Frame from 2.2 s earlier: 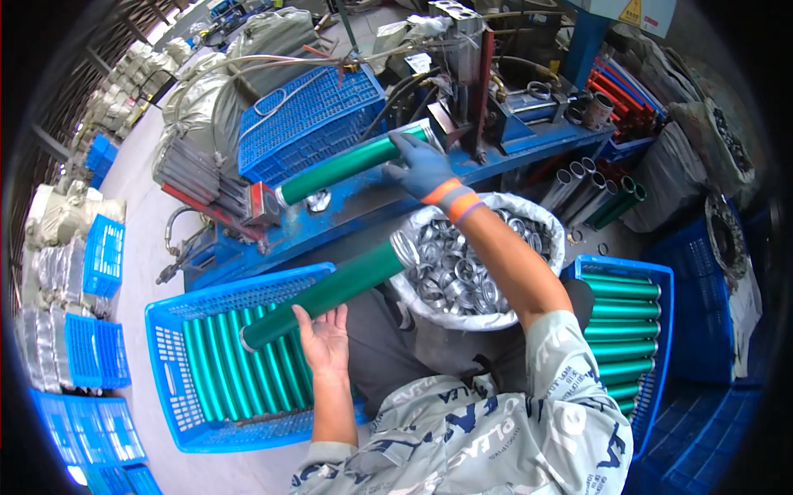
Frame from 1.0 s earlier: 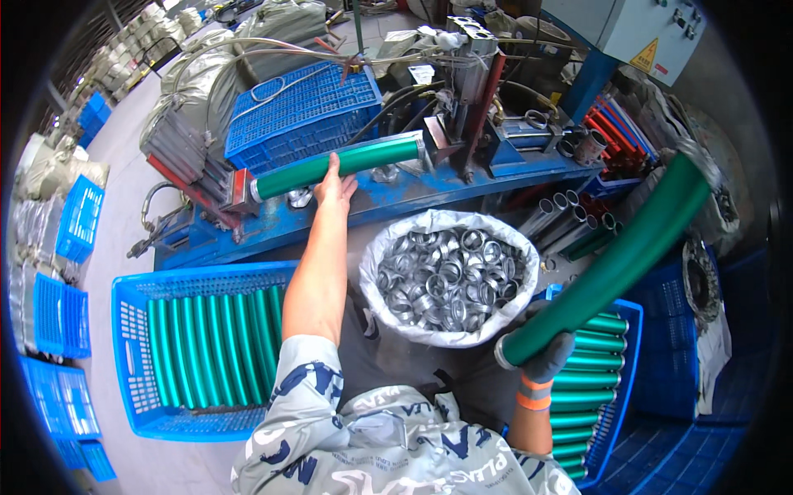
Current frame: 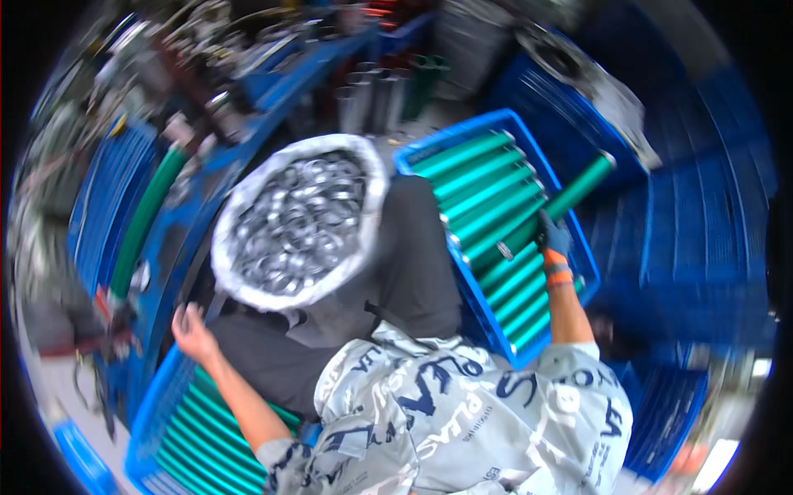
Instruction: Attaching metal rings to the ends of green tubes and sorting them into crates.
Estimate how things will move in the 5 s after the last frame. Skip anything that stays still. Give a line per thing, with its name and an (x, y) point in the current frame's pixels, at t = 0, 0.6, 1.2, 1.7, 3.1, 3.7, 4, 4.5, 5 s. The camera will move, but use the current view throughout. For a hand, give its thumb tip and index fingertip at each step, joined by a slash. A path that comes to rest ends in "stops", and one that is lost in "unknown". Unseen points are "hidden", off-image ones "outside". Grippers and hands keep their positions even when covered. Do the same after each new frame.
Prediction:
green tube with metal end rings: (558, 207) (537, 275) hidden hidden hidden hidden hidden hidden hidden
green tube: hidden hidden (232, 389) (222, 399) (240, 349) (184, 382) (229, 343) (222, 356) (219, 356)
threaded metal ring: hidden hidden hidden hidden (292, 258) (88, 408) (175, 421) (171, 444) (172, 443)
threaded metal ring: hidden hidden hidden hidden hidden (313, 223) (300, 241) (287, 264) (282, 265)
left hand: (192, 307)/(184, 305) (191, 302)/(186, 302) (267, 397)/(252, 412) (253, 411)/(238, 416) (241, 379)/(218, 341) (190, 385)/(175, 362) (206, 369)/(209, 347) (208, 375)/(204, 358) (207, 372)/(205, 352)
right hand: (538, 219)/(548, 213) (514, 274)/(519, 282) (333, 246)/(345, 235) (327, 222)/(319, 220) (309, 282)/(280, 244) (319, 230)/(320, 224) (301, 245)/(289, 248) (289, 281)/(269, 252) (280, 279)/(262, 260)

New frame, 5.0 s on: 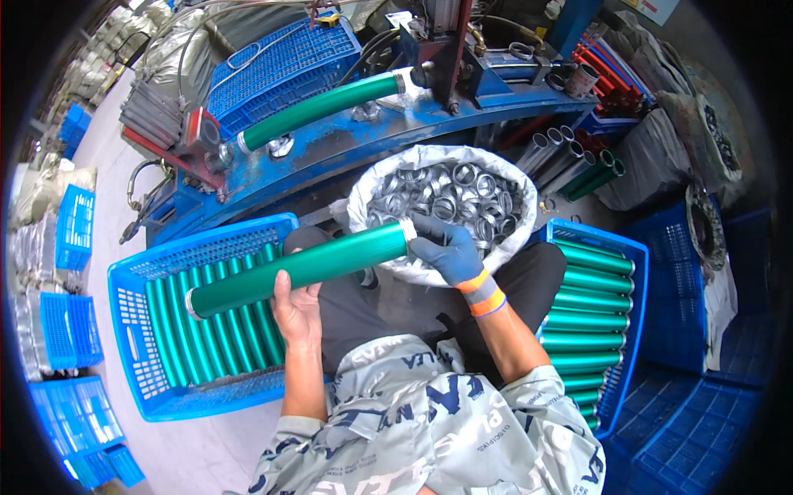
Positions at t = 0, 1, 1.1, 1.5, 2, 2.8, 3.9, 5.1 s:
green tube with metal end rings: (322, 105) (256, 63) outside (612, 129) (575, 167) (573, 174) (579, 389) hidden
green tube: (300, 269) (273, 206) (300, 162) (312, 106) (311, 106) (321, 101) stops
threaded metal ring: (191, 303) (187, 255) (208, 203) (228, 147) (227, 147) (238, 142) stops
threaded metal ring: (409, 236) (356, 156) (398, 123) (397, 78) (393, 77) (405, 76) (398, 77) (398, 77)
left hand: (282, 273)/(290, 256) (256, 216)/(270, 206) (290, 165)/(299, 161) (307, 98)/(314, 105) (303, 97)/(315, 108) (318, 93)/(330, 103) (254, 244)/(238, 244) (242, 282)/(224, 279)
right hand: (412, 247)/(404, 221) (331, 80)/(324, 47) (386, 61)/(394, 20) (581, 238)/(579, 192) (564, 256)/(547, 218) (562, 263)/(541, 228) (571, 383)/(569, 389) (454, 247)/(458, 243)

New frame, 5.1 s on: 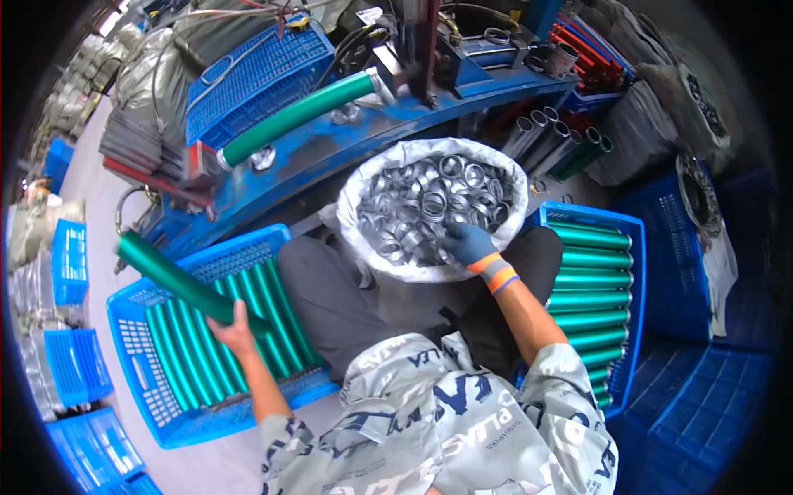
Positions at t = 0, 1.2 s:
green tube: (188, 286) (339, 279)
left hand: (240, 302)/(222, 301) (282, 315)/(283, 279)
right hand: (445, 241)/(449, 237) (438, 249)/(426, 214)

